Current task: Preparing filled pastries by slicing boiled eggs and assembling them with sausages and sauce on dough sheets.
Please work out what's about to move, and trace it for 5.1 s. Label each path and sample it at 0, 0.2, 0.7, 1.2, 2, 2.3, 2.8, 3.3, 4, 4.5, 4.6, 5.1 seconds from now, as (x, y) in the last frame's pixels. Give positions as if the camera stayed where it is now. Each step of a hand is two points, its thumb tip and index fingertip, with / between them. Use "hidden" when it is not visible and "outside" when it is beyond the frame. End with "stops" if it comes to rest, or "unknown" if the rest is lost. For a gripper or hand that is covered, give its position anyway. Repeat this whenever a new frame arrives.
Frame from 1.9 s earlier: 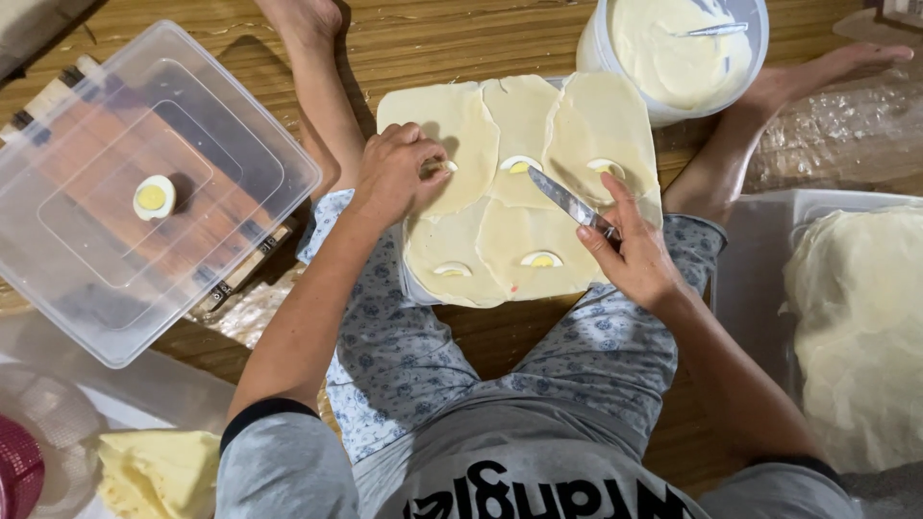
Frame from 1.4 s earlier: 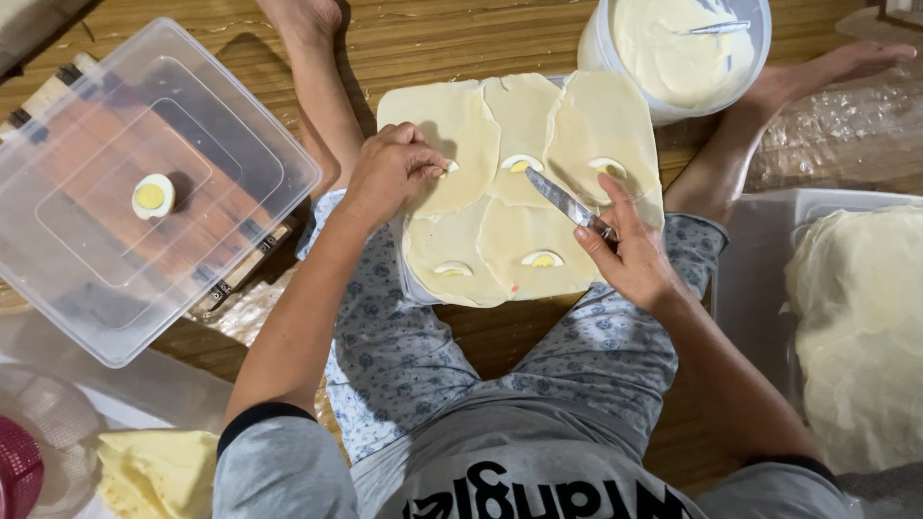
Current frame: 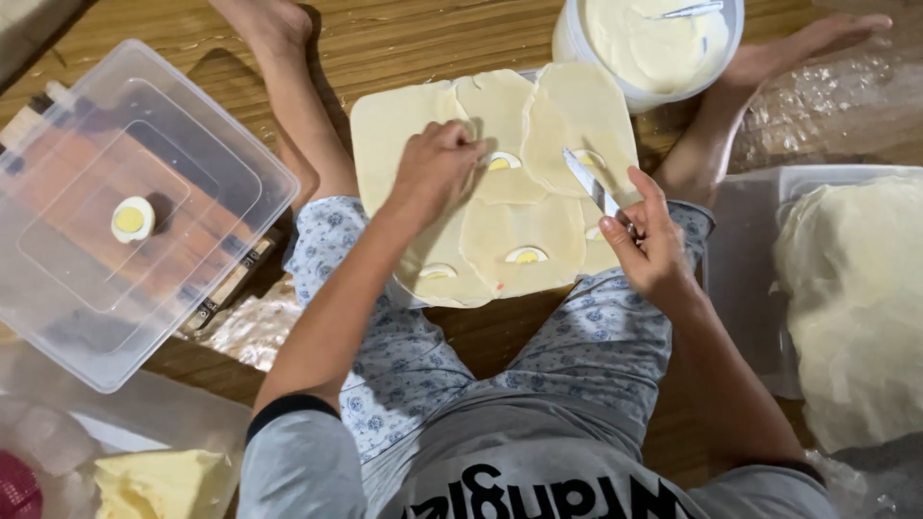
steel kitchen knife: (600, 196) (662, 219) (695, 311) (222, 295) (334, 332) (363, 340) (395, 326) (474, 303) (521, 280) (534, 254) (543, 251) (523, 282)
red sausage piece: hidden hidden hidden hidden hidden hidden outside (430, 270) (484, 245) (485, 235) stops
left hand: (483, 163)/(483, 156) (520, 171)/(522, 158) (616, 283)/(619, 267) (313, 373)/(303, 346) outside outside outside (429, 293)/(423, 280) (480, 259)/(478, 236) (496, 232)/(491, 214) (494, 220)/(493, 199) (481, 235)/(483, 212)
right hand: (608, 221)/(634, 173) (670, 241)/(697, 201) (708, 274)/(705, 249) (218, 313)/(213, 318) (321, 327)/(309, 323) (350, 322)/(331, 327) (386, 313)/(362, 309) (467, 303)/(445, 281) (514, 271)/(497, 249) (531, 241)/(520, 210) (547, 240)/(531, 211) (530, 276)/(512, 235)

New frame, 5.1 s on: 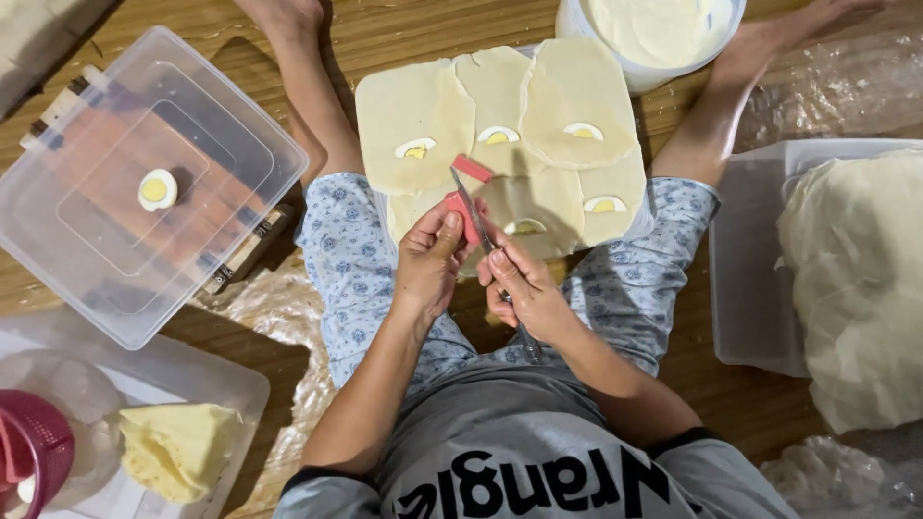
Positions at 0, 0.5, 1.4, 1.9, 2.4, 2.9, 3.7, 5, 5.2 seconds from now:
steel kitchen knife: (492, 259) (486, 260) (489, 257) (494, 257) (487, 257) (483, 255) (533, 246) (494, 247) (493, 249)
red sausage piece: (461, 215) (458, 221) (449, 215) (460, 212) (456, 210) (458, 213) hidden (434, 187) (434, 187)
left hand: (456, 215)/(460, 194) (450, 220)/(456, 200) (444, 219)/(443, 196) (458, 217)/(453, 194) (457, 221)/(455, 198) (467, 224)/(459, 199) (492, 180)/(488, 174) (467, 218)/(467, 197) (470, 219)/(469, 198)
right hand: (497, 253)/(483, 214) (489, 263)/(478, 225) (495, 254)/(486, 216) (495, 251)/(487, 218) (489, 261)/(480, 224) (486, 257)/(479, 218) (544, 225)/(537, 196) (501, 258)/(489, 217) (500, 258)/(488, 216)

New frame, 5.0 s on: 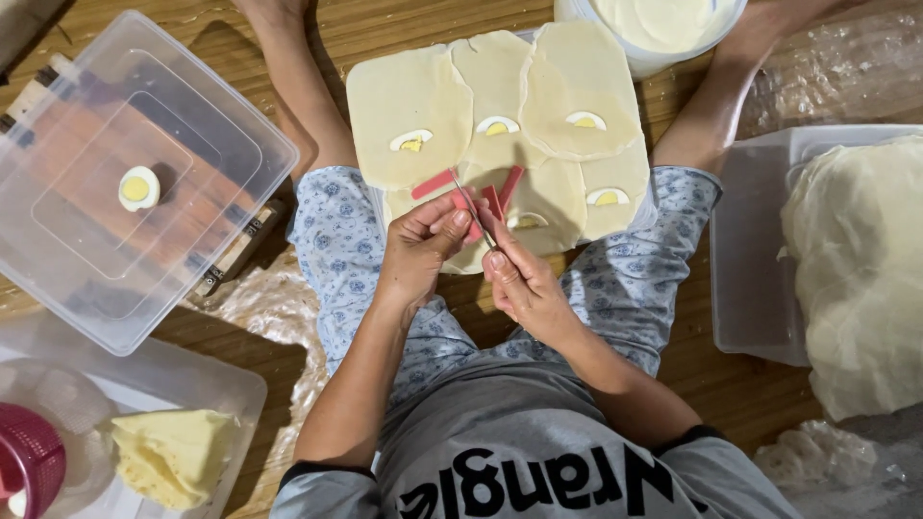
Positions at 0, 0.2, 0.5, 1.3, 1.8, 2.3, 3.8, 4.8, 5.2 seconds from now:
steel kitchen knife: (492, 245) (491, 247) (487, 245) (477, 238) (474, 242) (473, 239) (185, 180) (98, 220) (92, 234)
left hand: (463, 215)/(462, 193) (466, 216)/(465, 194) (465, 218)/(462, 193) (451, 210)/(446, 188) (453, 213)/(445, 188) (464, 218)/(452, 187) (204, 200)/(157, 183) (135, 239)/(83, 219) (436, 186)/(426, 169)
right hand: (499, 256)/(486, 214) (498, 256)/(485, 213) (490, 255)/(485, 213) (483, 241)/(470, 202) (480, 249)/(467, 210) (479, 245)/(471, 204) (463, 313)/(447, 292) (549, 230)/(547, 215) (490, 226)/(511, 226)

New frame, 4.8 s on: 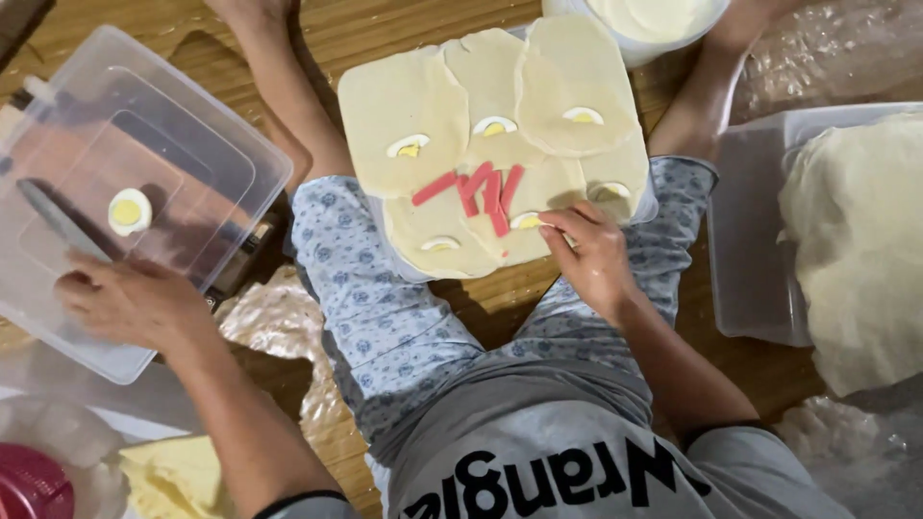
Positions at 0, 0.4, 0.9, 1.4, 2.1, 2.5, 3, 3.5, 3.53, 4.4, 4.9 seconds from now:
steel kitchen knife: (89, 251) (91, 272) stops
red sausage piece: (434, 187) (436, 186) (410, 161) (408, 156) (398, 157) stops
red sausage strip: (511, 186) (511, 186) (511, 186) (511, 186) (511, 186) (511, 186) (511, 186) (502, 206) (500, 202) (519, 232) hidden
red sausage strip: (499, 219) (496, 215) (506, 212) (495, 149) (491, 137) stops
red sausage strip: (477, 177) (477, 177) (477, 177) (477, 177) (462, 192) (575, 123) (568, 126) (585, 122) stops
red sausage strip: (467, 196) (467, 196) (467, 196) (467, 196) (467, 196) (467, 196) (467, 196) (449, 194) (449, 194) (435, 260) (434, 259)
left hand: (128, 267)/(74, 251) (431, 194)/(419, 178) (411, 162)/(406, 162) (401, 159)/(391, 157) (444, 202)/(440, 195) (474, 224)/(448, 211) (473, 218)/(442, 220) (444, 207)/(435, 220) (441, 206)/(434, 219) (423, 255)/(426, 259) (435, 261)/(422, 254)
right hand: (547, 232)/(544, 218) (487, 230)/(508, 229) (517, 230)/(520, 222) (508, 148)/(508, 144) (473, 192)/(468, 183) (582, 123)/(578, 121) (570, 121)/(565, 128) (511, 199)/(512, 196) (511, 199)/(514, 196) (528, 223)/(533, 218) (478, 217)/(498, 204)

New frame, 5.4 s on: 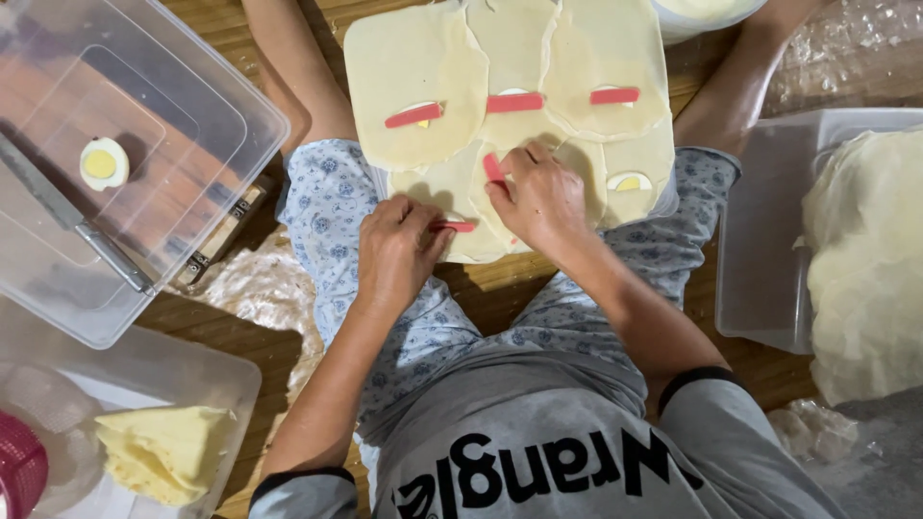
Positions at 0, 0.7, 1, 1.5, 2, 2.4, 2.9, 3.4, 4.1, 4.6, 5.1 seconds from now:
red sausage strip: (493, 169) (642, 192) (621, 189) (622, 189) (618, 177) (642, 184) stops
left hand: (452, 228)/(437, 215) (457, 224)/(446, 211) (468, 226)/(460, 215) (454, 225)/(449, 215) (416, 222)/(406, 251) (376, 206)/(344, 179) (370, 206)/(343, 180) (375, 203)/(352, 176) (375, 201)/(358, 171) (376, 200)/(355, 174) (369, 204)/(349, 177)
right hand: (495, 187)/(509, 171) (648, 184)/(637, 188) (626, 179)/(622, 180) (626, 178)/(624, 184) (620, 155)/(614, 152) outside outside outside outside outside outside

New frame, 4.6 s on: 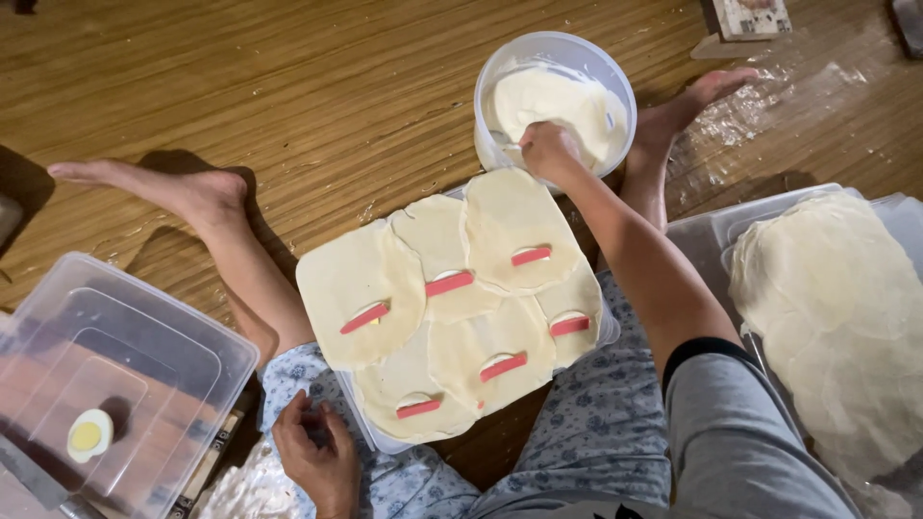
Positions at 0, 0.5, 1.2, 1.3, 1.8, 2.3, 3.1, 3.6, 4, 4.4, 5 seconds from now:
metal spoon: (515, 144) (527, 127) (356, 321) (344, 330) (343, 324) (391, 277) (520, 145) (524, 142) (531, 134) (515, 136) (485, 203)
left hand: (328, 410)/(302, 395) (321, 418)/(297, 401) (282, 419)/(263, 405) (284, 419)/(264, 407) (282, 418)/(265, 405) (294, 412)/(276, 401) (317, 415)/(297, 399) (317, 417)/(294, 401) (314, 418)/(295, 403) (315, 410)/(295, 395) (304, 419)/(287, 408)
right hand: (534, 148)/(522, 153) (545, 140)/(539, 136) (412, 302)/(419, 295) (414, 308)/(405, 304) (405, 306)/(406, 303) (443, 276)/(454, 276) (534, 149)/(526, 152) (545, 149)/(544, 153) (550, 142)/(553, 140) (529, 138)/(522, 143) (537, 203)/(529, 193)

